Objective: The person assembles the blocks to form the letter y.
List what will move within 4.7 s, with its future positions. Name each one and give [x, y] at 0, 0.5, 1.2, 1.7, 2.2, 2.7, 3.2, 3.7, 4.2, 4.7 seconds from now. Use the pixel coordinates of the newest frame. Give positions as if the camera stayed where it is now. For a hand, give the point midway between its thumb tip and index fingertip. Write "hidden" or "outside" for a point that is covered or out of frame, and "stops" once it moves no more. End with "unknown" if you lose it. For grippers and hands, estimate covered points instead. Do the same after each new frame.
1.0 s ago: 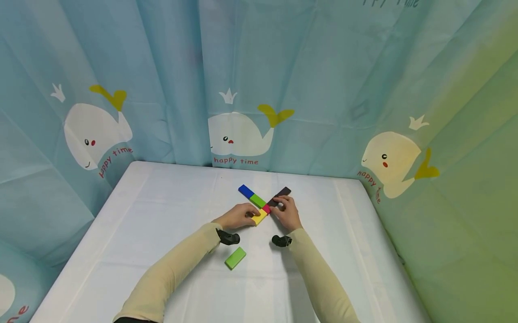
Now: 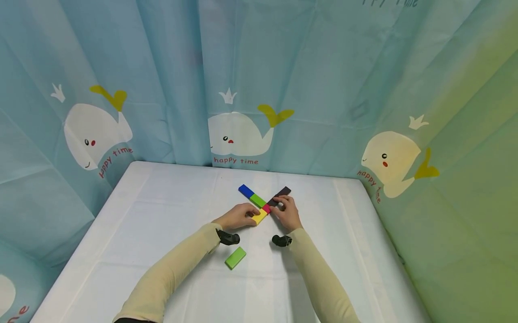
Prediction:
green block: [236, 258] [236, 258] [236, 258] [240, 262] [241, 261] [243, 236] [241, 230] [244, 229] stops
left hand: [268, 219] [259, 224] [246, 255] [254, 258] [253, 263] [254, 238] [251, 231] [253, 230] [256, 230] [257, 230]

